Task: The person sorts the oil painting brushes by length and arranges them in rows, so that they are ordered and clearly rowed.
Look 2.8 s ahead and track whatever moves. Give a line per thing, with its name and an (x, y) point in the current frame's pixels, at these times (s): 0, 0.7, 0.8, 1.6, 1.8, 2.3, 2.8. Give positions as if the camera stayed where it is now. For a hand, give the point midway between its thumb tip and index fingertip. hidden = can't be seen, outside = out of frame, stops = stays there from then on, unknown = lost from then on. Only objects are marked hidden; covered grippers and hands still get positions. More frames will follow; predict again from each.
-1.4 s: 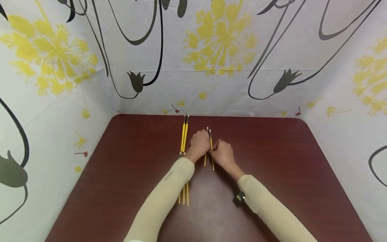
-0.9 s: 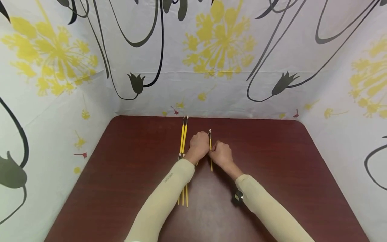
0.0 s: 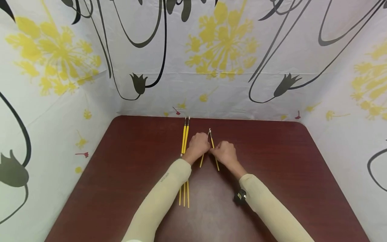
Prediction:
short yellow paintbrush: (205, 149) (209, 151) (208, 152) (196, 173) (194, 176) (192, 181) (191, 182)
short yellow paintbrush: (214, 149) (213, 150) (213, 152) (204, 171) (201, 175) (197, 180) (197, 181)
left hand: (210, 145) (210, 147) (209, 148) (197, 169) (195, 170) (194, 173) (192, 174)
right hand: (217, 153) (217, 152) (217, 153) (208, 172) (205, 176) (202, 183) (203, 182)

